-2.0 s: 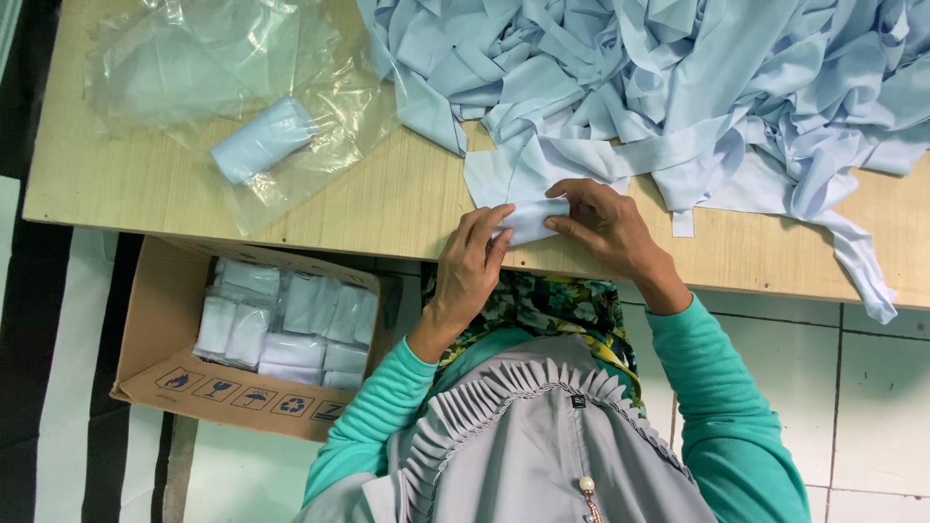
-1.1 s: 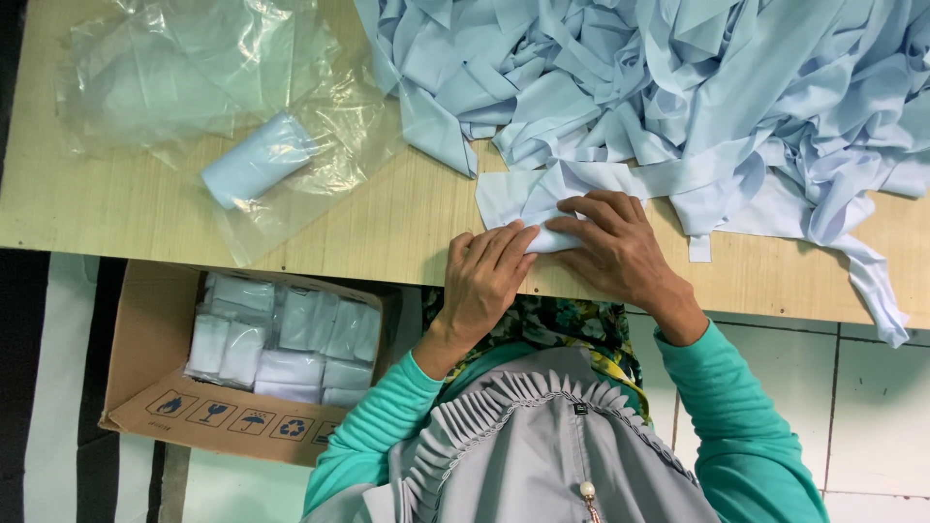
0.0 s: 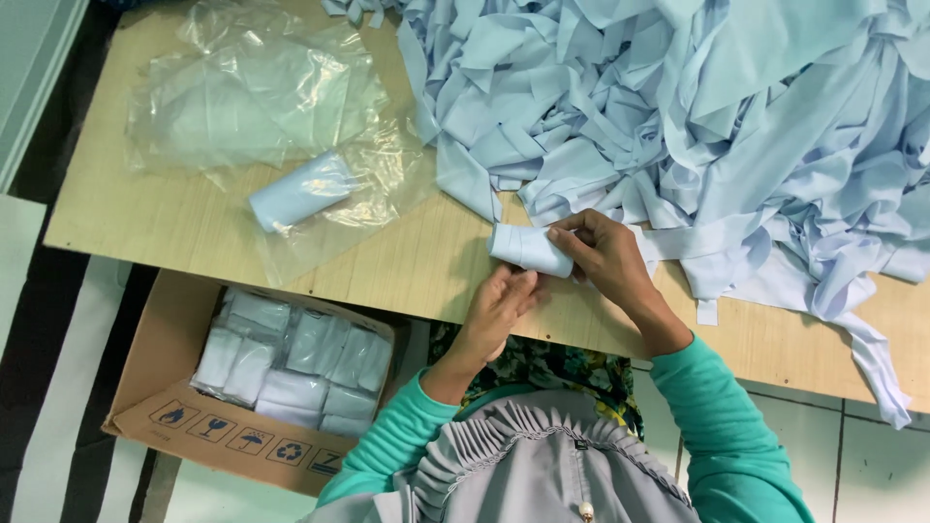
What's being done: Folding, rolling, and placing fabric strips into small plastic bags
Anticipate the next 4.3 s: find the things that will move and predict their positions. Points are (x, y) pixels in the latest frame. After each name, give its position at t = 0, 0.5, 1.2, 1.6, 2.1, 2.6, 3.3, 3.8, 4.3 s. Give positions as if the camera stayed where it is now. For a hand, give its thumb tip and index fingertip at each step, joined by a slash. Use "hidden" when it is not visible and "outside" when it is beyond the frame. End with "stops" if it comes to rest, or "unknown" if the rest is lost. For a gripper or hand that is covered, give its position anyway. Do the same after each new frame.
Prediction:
light blue fabric roll: (530, 250) (439, 244) (452, 204) (534, 127) (530, 133) (520, 159) (540, 152) stops
light blue fabric roll: (301, 192) (301, 192) (301, 192) (301, 192) (301, 192) (301, 192) (301, 192) (301, 192) (337, 196)
small clear plastic bag: (340, 199) (340, 199) (340, 199) (342, 199) (346, 200) (349, 204) (344, 205) (344, 203) (369, 214)
left hand: (539, 267)/(545, 262) (458, 237)/(465, 231) (464, 203)/(464, 192) (432, 152)/(420, 153) (474, 161)/(437, 161) (504, 163)/(492, 140) (447, 127)/(427, 137) (450, 154)/(432, 150) (464, 170)/(461, 168)
right hand: (553, 234)/(554, 232) (473, 235)/(475, 219) (481, 208)/(486, 192) (554, 140)/(565, 133) (552, 140)/(562, 134) (544, 158)/(557, 149) (563, 151)/(578, 139) stops

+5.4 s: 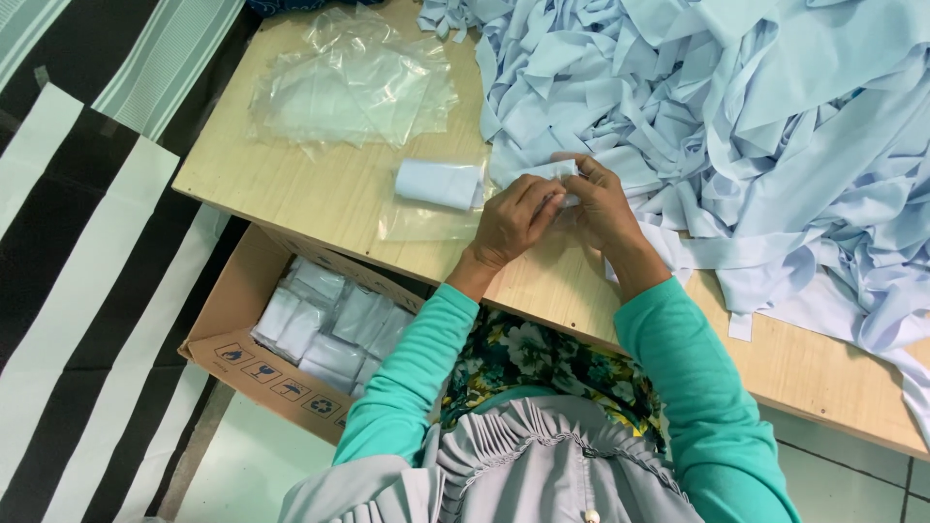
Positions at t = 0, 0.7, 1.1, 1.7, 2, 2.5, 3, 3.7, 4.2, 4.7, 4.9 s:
light blue fabric roll: (546, 179) (530, 196) (511, 208) (508, 217) (500, 219) (499, 214) (474, 207) (474, 224) (478, 234) (464, 231) (461, 231)
small clear plastic bag: (455, 203) (478, 202) (476, 205) (478, 210) (476, 212) (459, 207) (461, 206) (478, 211) stops
left hand: (565, 197)/(563, 187) (462, 208)/(462, 175) (463, 207)/(465, 174) (462, 218)/(468, 173) (462, 223)/(473, 174) (522, 239)/(536, 208) (550, 239)/(562, 207) (427, 225)/(438, 177) stops
right hand: (562, 185)/(557, 156) (544, 187)/(541, 171) (521, 195)/(519, 180) (527, 203)/(541, 185) (534, 206)/(533, 195) (539, 211)/(529, 192) (537, 230)/(523, 197) (514, 238)/(509, 216) (497, 249)/(486, 219) (496, 244)/(478, 214) (499, 239)/(500, 215)

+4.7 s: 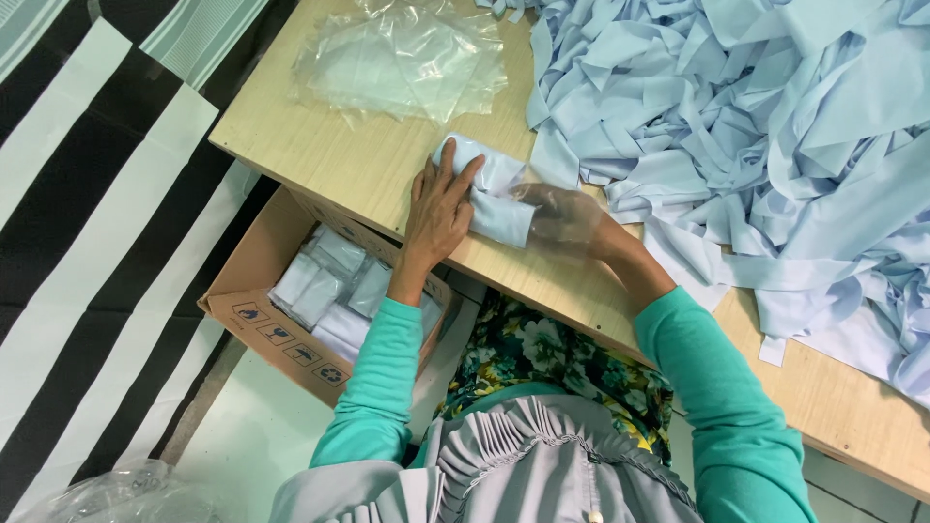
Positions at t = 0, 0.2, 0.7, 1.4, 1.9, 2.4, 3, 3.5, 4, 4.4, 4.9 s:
light blue fabric roll: (498, 218) (494, 218) (477, 218) (448, 192) (447, 195) (459, 198) (447, 208) (591, 203) (623, 220) (627, 231) (630, 234)
light blue fabric roll: (481, 166) (480, 165) (475, 176) (469, 159) (473, 162) (479, 160) (457, 170) (550, 188) (582, 212) (584, 222) (587, 224)
small clear plastic bag: (516, 203) (516, 205) (509, 212) (494, 206) (496, 208) (517, 213) (511, 195) (597, 148) (623, 156) (624, 171) (624, 175)
left hand: (463, 206)/(481, 160) (460, 207)/(477, 157) (481, 203)/(477, 160) (495, 217)/(501, 175) (509, 225)/(509, 180) (483, 169)/(502, 139) (494, 160)/(484, 148) (557, 145)/(542, 136) (604, 189)/(608, 169) (605, 210)/(603, 186) (584, 198)/(581, 176)
right hand: (530, 235)/(515, 202) (531, 230)/(535, 206) (524, 248)/(518, 232) (491, 225)/(503, 230) (514, 228)/(519, 225) (597, 232)/(588, 224) (620, 218)/(609, 214) (594, 219)/(610, 166) (620, 201)/(627, 190) (607, 216)/(619, 205) (605, 217)/(619, 211)

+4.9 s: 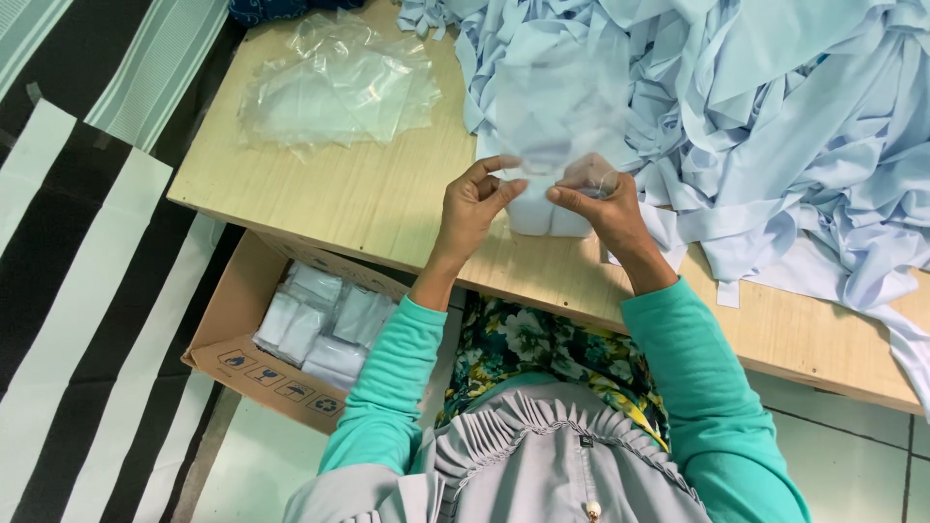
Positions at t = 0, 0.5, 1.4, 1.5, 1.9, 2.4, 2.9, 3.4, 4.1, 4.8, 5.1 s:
light blue fabric roll: (571, 208) (573, 220) (575, 242) (576, 243) (584, 253) (541, 235) (358, 295) (381, 329) (378, 357) (387, 356) (394, 333)
light blue fabric roll: (530, 206) (532, 214) (533, 241) (532, 242) (538, 241) (492, 226) (309, 314) (355, 350) (358, 377) (368, 371) hidden
small clear plastic bag: (554, 155) (556, 167) (561, 222) (560, 225) (564, 246) (519, 230) (335, 304) (368, 339) (370, 368) (381, 361) (390, 336)
left hand: (522, 183)/(517, 164) (521, 179)/(535, 167) (534, 242)/(527, 229) (535, 242)/(528, 231) (529, 260)/(515, 236) (479, 243)/(472, 229) (310, 329)/(308, 317) (362, 353)/(349, 349) (370, 380)/(332, 363) (376, 368)/(379, 342) (385, 346)/(380, 313)
right hand: (545, 197)/(558, 189) (559, 187)/(567, 193) (586, 227)/(631, 166) (567, 246)/(578, 205) (575, 258)/(600, 209) (546, 226)/(580, 170) (354, 300)/(339, 251) (377, 329)/(366, 319) (388, 350)/(372, 351) (364, 340)/(365, 344) (407, 316)/(388, 314)

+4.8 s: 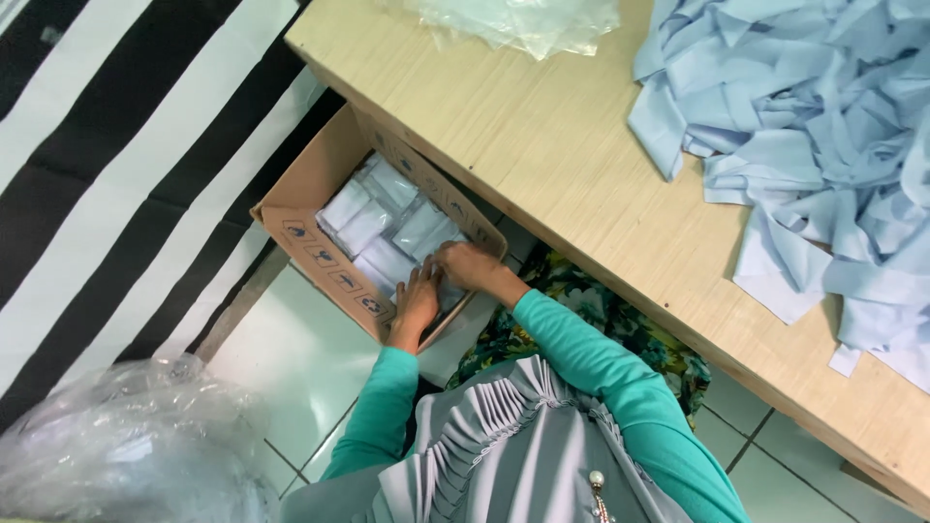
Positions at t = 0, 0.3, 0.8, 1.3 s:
light blue fabric roll: (448, 285) (467, 267) hidden hidden
small clear plastic bag: (440, 288) (462, 268) hidden hidden
left hand: (431, 291)/(442, 268) (454, 276)/(461, 242) (678, 262)/(692, 267) (894, 243)/(927, 248)
right hand: (437, 263)/(434, 266) (503, 260)/(485, 251) (849, 342)/(847, 323) outside

